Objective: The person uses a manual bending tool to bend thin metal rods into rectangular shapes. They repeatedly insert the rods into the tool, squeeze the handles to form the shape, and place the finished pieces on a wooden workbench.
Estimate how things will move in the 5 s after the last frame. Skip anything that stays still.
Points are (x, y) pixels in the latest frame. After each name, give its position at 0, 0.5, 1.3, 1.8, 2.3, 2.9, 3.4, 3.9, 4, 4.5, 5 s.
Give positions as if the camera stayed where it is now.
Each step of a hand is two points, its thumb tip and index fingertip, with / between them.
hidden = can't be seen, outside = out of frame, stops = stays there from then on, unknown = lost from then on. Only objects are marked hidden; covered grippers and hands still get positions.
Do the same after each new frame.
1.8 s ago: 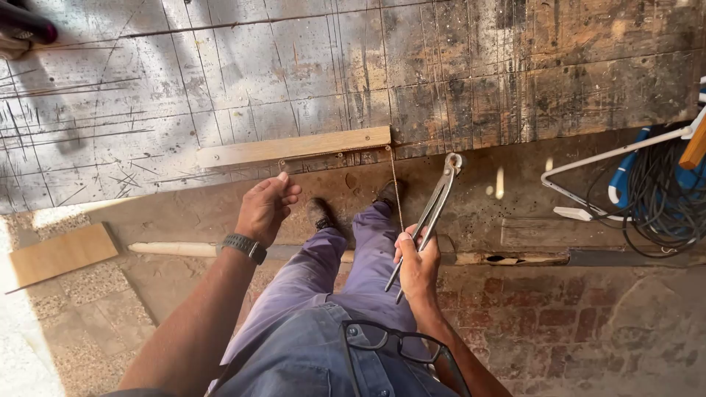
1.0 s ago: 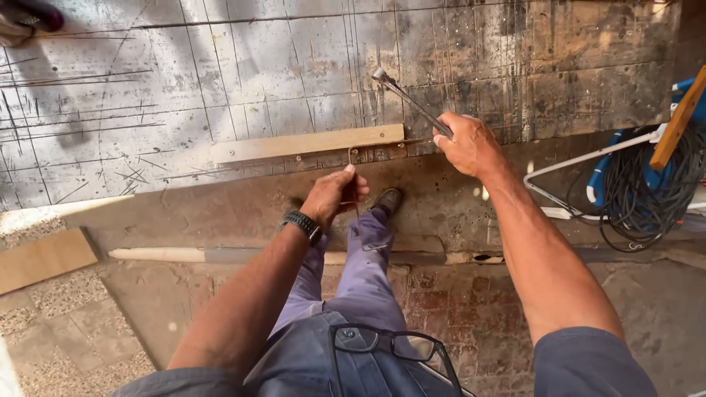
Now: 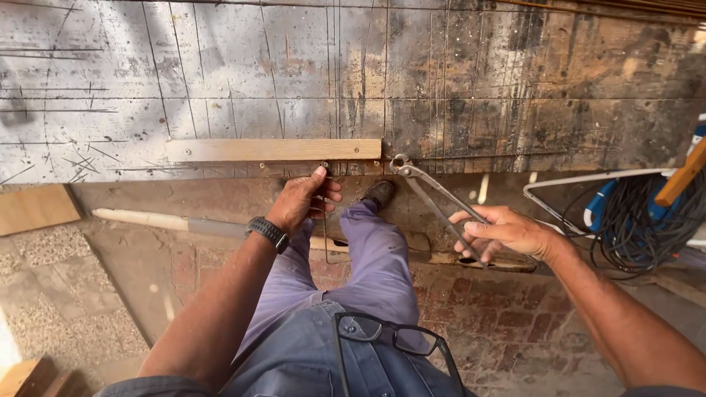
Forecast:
long-handled steel pincers: (439, 202) (440, 192) (362, 220) (346, 215) (339, 214) (410, 229) (461, 242) (390, 114) (383, 96) (410, 113) (439, 204)
thin metal rod: (325, 176) (322, 176) (353, 179) (350, 179) (352, 177) (352, 183) (353, 198) (314, 194) stops
left hand: (322, 166)/(338, 187) (320, 168)/(334, 188) (326, 167)/(341, 186) (330, 168)/(342, 187) (328, 169)/(336, 190) (330, 194)/(337, 189) (337, 210)/(345, 196) (264, 179)/(267, 215) (258, 175)/(266, 212) (259, 169)/(281, 192) (256, 169)/(285, 190)
right hand: (466, 226)/(451, 221) (467, 203)/(456, 211) (331, 258)/(331, 258) (306, 242)/(306, 240) (296, 234)/(293, 230) (383, 255)/(382, 256) (400, 261)/(410, 262) (394, 179)/(400, 172) (391, 162)/(394, 155) (420, 162)/(428, 165) (468, 219)/(447, 216)

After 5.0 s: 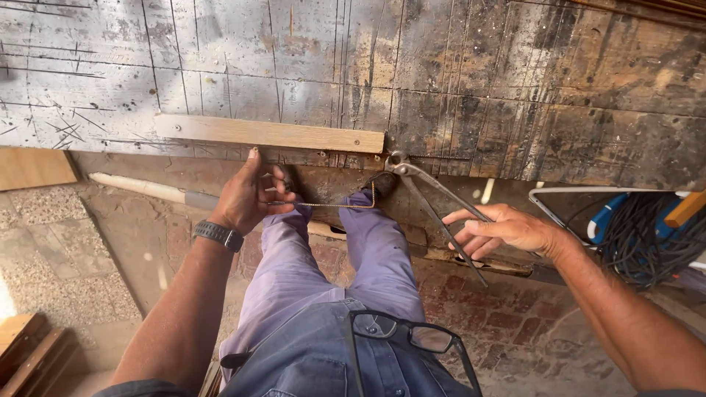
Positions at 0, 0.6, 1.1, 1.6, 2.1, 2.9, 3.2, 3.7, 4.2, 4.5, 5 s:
long-handled steel pincers: (439, 205) (428, 207) (275, 226) (351, 195) (358, 190) (421, 225) (411, 218) (370, 226) (331, 211) stops
left hand: (251, 151)/(280, 175) (249, 152)/(280, 175) (246, 146)/(278, 172) (257, 147)/(296, 169) (259, 146)/(296, 171) (249, 146)/(286, 169) stops
right hand: (468, 225)/(446, 219) (442, 237)/(438, 257) (293, 270)/(287, 275) (349, 235)/(345, 250) (349, 227)/(355, 233) (432, 266)/(415, 247) (427, 250)/(407, 243) (343, 263)/(336, 268) (288, 231)/(282, 233) (300, 240)/(290, 235) (297, 233)/(283, 233)

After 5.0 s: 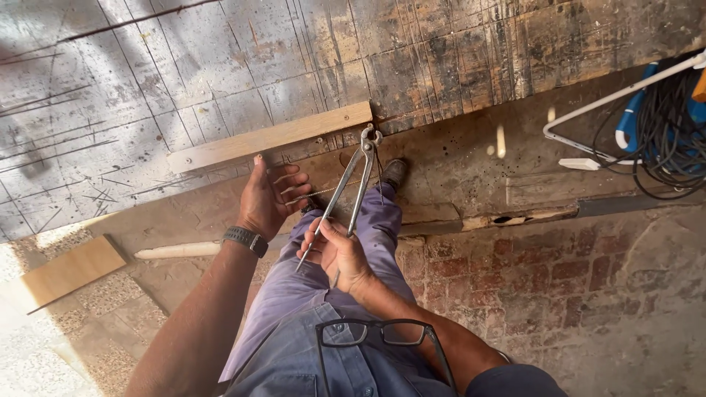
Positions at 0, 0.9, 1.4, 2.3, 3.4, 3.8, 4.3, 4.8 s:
long-handled steel pincers: (347, 190) (341, 186) (343, 190) (421, 159) (379, 92) (370, 64) (371, 72) (377, 56)
thin metal rod: (318, 165) (313, 165) (316, 165) (326, 167) (346, 165) (356, 178) (360, 184) (361, 179)
left hand: (256, 159)/(296, 168) (254, 157)/(293, 168) (256, 157)/(295, 169) (276, 182)/(285, 180) (310, 155)/(328, 158) (316, 154)/(336, 183) (321, 157)/(341, 188) (321, 154)/(344, 186)
right hand: (322, 221)/(310, 226) (311, 215)/(302, 222) (316, 221)/(306, 213) (399, 193)/(405, 183) (409, 156)/(407, 143) (393, 122)/(392, 106) (399, 130)/(396, 118) (401, 121)/(400, 109)

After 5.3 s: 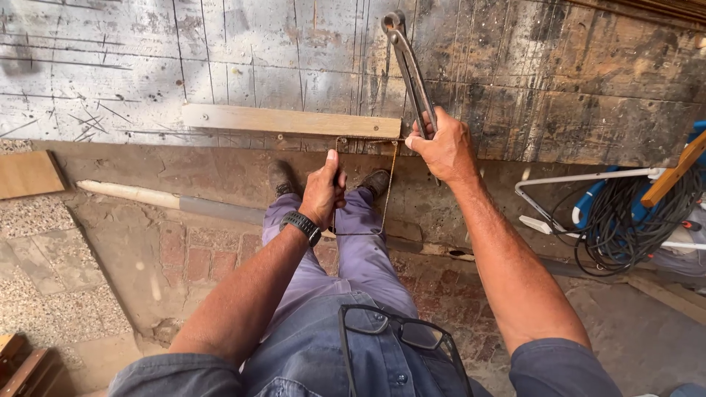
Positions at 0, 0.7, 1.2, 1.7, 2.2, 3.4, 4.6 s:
long-handled steel pincers: (411, 79) (414, 86) (454, 178) (455, 181) (432, 182) (408, 225) (374, 207)
thin metal rod: (364, 185) (365, 188) (363, 187) (359, 188) (360, 188) (361, 190) (370, 200)
left hand: (334, 150)/(345, 184) (340, 150)/(350, 182) (338, 147)/(347, 161) (331, 147)/(339, 162) (334, 146)/(341, 160) (344, 242)/(341, 237) (353, 254)/(355, 249)
right hand: (417, 141)/(419, 129) (413, 139)/(422, 132) (472, 203)/(458, 195) (470, 186)/(450, 190) (444, 218)/(445, 226) (399, 252)/(388, 246) (381, 236)/(380, 226)

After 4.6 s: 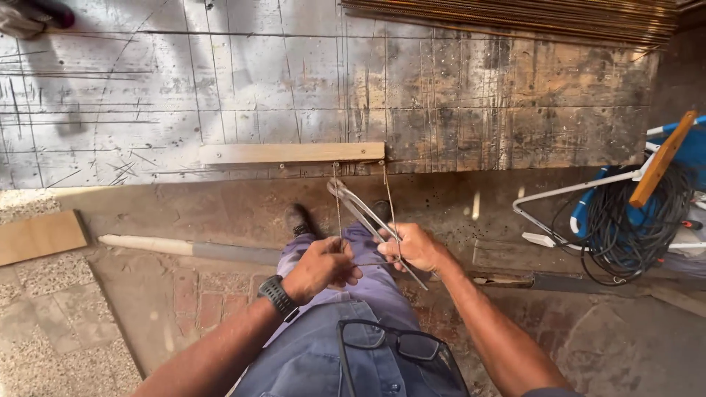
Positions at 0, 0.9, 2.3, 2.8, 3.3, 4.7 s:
long-handled steel pincers: (371, 224) (390, 182) (290, 186) (295, 158) (405, 224) (494, 292)
thin metal rod: (365, 215) (325, 161) (258, 221) (183, 194) outside hidden
left hand: (353, 263)/(355, 258) (335, 225)/(337, 217) (255, 183)/(263, 198) (209, 223)/(222, 221) outside outside
right hand: (379, 249)/(378, 241) (377, 212)/(382, 206) (295, 213)/(299, 215) (296, 172)/(303, 176) (399, 248)/(403, 246) (483, 314)/(485, 312)

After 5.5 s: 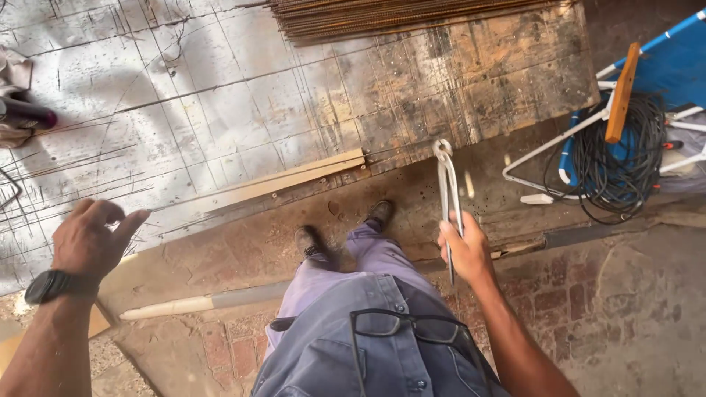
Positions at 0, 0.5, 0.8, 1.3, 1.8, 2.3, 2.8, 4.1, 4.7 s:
long-handled steel pincers: (450, 201) (403, 194) (420, 196) (445, 204) (428, 201) (422, 183) (417, 187) (392, 215) (336, 160)
thin metal rod: (210, 195) (190, 214) (199, 213) (214, 213) (222, 211) (235, 204) (230, 205) (216, 209) (283, 136)
left hand: (146, 216)/(122, 222) (120, 240)/(97, 245) (119, 243)/(100, 245) (191, 229)/(154, 222) (209, 227)/(153, 225) (208, 233)/(152, 224) (209, 231)/(151, 224) (166, 226)/(166, 234) (362, 226)/(357, 226)
right hand: (445, 224)/(447, 220) (405, 212)/(404, 211) (420, 211)/(419, 210) (441, 226)/(435, 240) (444, 213)/(431, 211) (441, 182)/(425, 193) (434, 200)/(446, 211) (390, 239)/(372, 242) (329, 193)/(330, 193)

